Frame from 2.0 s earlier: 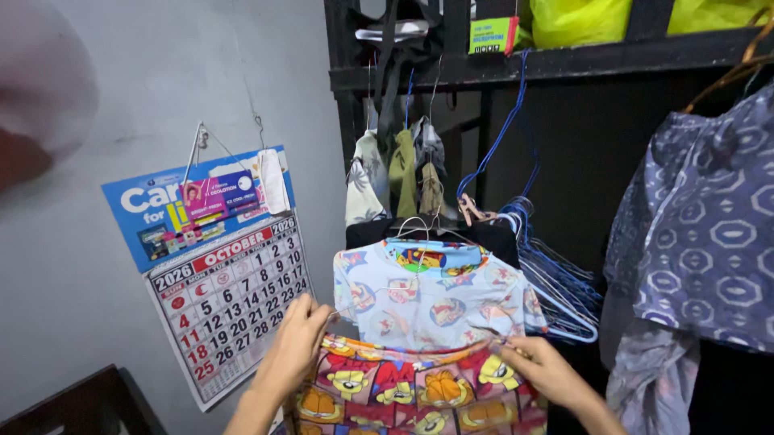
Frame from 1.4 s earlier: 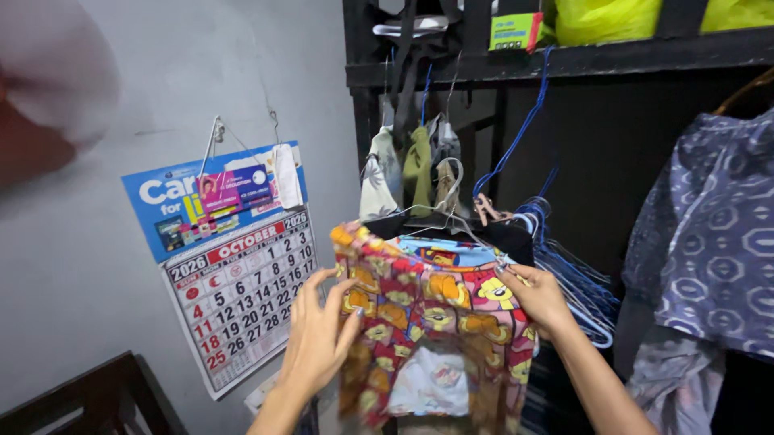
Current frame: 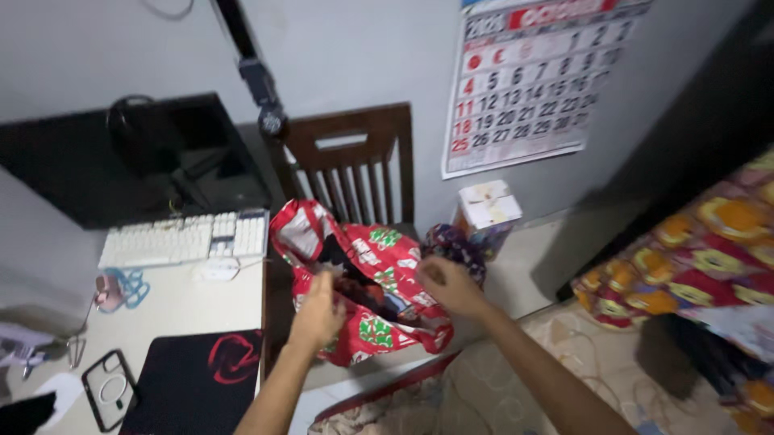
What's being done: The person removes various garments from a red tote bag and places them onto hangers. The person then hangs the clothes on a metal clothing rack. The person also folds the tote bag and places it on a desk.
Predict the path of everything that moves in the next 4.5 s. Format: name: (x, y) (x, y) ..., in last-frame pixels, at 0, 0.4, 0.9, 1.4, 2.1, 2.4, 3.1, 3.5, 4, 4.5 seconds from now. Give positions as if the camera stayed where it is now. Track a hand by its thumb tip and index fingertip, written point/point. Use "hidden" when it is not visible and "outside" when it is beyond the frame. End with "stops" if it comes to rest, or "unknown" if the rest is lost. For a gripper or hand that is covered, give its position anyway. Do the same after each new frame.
red Christmas-print tote bag: (363, 290) (350, 281) (351, 276) (348, 267) (343, 272) (353, 265) (371, 313) (371, 313) (371, 313) hidden
black shorts: (336, 256) (336, 256) (336, 256) (347, 247) (354, 257) (362, 242) (381, 216) (518, 261) outside hidden
left hand: (342, 304)/(337, 273) (340, 336)/(345, 324) (343, 345)/(333, 347) (325, 310)/(304, 276) (308, 319)/(292, 289) (328, 295)/(314, 267) (286, 209)/(295, 206) (363, 204)/(366, 198) (612, 253)/(643, 264) outside
right hand: (423, 282)/(423, 275) (403, 303)/(398, 291) (393, 296)/(381, 276) (381, 278)/(379, 260) (370, 271)/(371, 259) (376, 220)/(375, 228) (445, 194)/(444, 189) (625, 181)/(610, 173) outside outside

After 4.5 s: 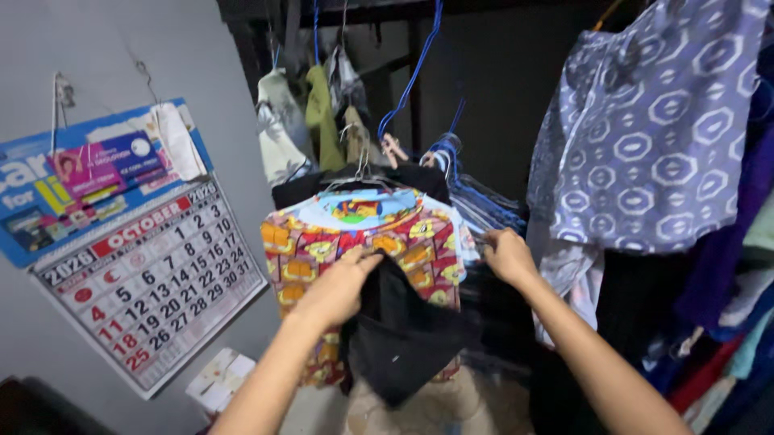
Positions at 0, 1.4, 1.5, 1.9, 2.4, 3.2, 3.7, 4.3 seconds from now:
black shorts: (402, 332) (431, 312) (430, 318) (410, 309) (367, 329) (324, 324) (339, 319) (358, 308)
blue wire hanger: hidden (504, 173) (552, 188) (541, 241) (469, 231) (319, 219) (338, 253) (339, 215)
left hand: (349, 291)/(378, 256) (429, 261)/(436, 256) (426, 263)/(432, 259) (379, 252)/(398, 229) (353, 234)/(352, 226) (214, 281)/(223, 261) (240, 301)/(249, 284) (263, 253)/(256, 242)
right hand: (484, 247)/(481, 236) (521, 187)/(523, 189) (566, 189)/(569, 191) (575, 241)/(583, 233) (407, 320)/(399, 298) (440, 282)/(440, 265) (450, 261)/(445, 251) (439, 240)/(432, 251)

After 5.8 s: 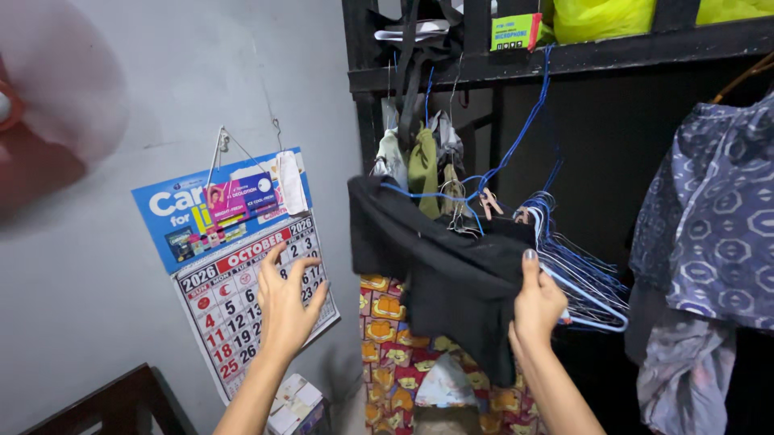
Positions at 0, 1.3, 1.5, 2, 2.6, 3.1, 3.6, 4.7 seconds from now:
black shorts: (447, 272) (425, 270) (446, 341) (471, 306) stops
blue wire hanger: (460, 199) (446, 201) (457, 222) (475, 227) stops
left hand: (326, 287)/(315, 264) (297, 318)/(291, 293) (276, 332)/(269, 310) (190, 401)/(183, 383) outside outside outside outside
right hand: (531, 256)/(523, 289) (504, 248)/(504, 275) (533, 302)/(552, 313) (369, 363)/(376, 341) outside outside outside (159, 422)/outside

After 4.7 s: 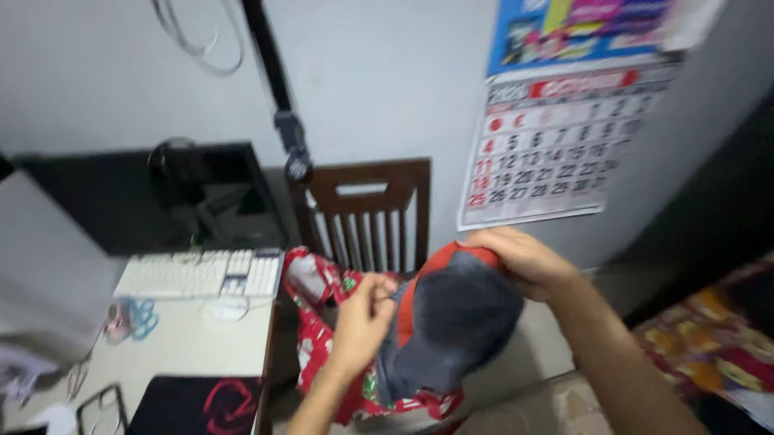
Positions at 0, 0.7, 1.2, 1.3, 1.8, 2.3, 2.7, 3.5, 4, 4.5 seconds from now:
gray briefs with orange waistband: (447, 320) outside outside outside outside hidden hidden outside outside outside
left hand: (390, 299)/(393, 284) (612, 319)/(619, 320) outside outside outside outside outside outside outside outside
right hand: (471, 240)/(460, 255) outside outside outside outside outside outside outside outside outside

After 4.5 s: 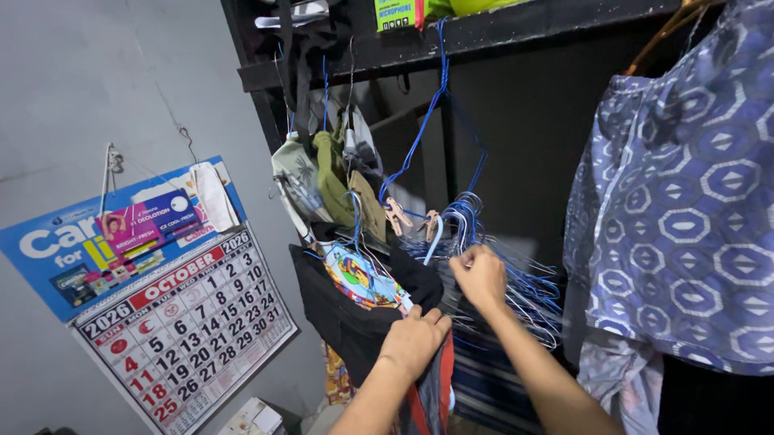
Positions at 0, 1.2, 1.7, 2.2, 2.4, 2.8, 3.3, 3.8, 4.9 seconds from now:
gray briefs with orange waistband: (433, 393) (409, 409) outside outside outside outside outside outside (583, 366)
gray wire hanger: (490, 280) (537, 359) outside (324, 425) (249, 388) outside (240, 382) (220, 421) (524, 181)
left hand: (430, 335)/(438, 324) (383, 361)/(411, 329) (325, 356)/(323, 332) (228, 361)/(229, 349) (129, 368)/(134, 355) (213, 381)/(212, 366) (169, 393)/(173, 381) outside/(155, 430) (337, 311)/(332, 277)
right hand: (454, 259)/(465, 262) (588, 350)/(586, 351) (437, 364)/(445, 362) outside outside outside outside outside outside

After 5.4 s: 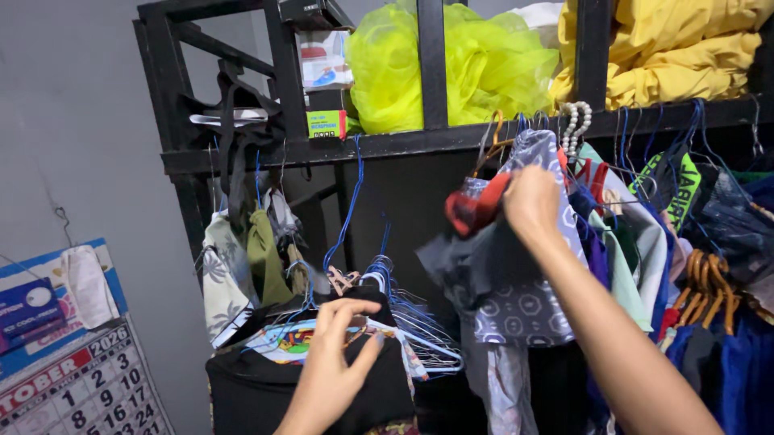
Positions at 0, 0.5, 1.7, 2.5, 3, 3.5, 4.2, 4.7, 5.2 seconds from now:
gray briefs with orange waistband: (474, 242) (454, 254) hidden hidden hidden hidden hidden hidden hidden
gray wire hanger: (490, 157) (455, 186) hidden hidden hidden hidden hidden hidden hidden
left hand: (378, 340)/(374, 309) (278, 387)/(272, 356) outside unknown
right hand: (513, 171)/(518, 183) (360, 348)/(371, 315) outside outside outside outside outside outside outside

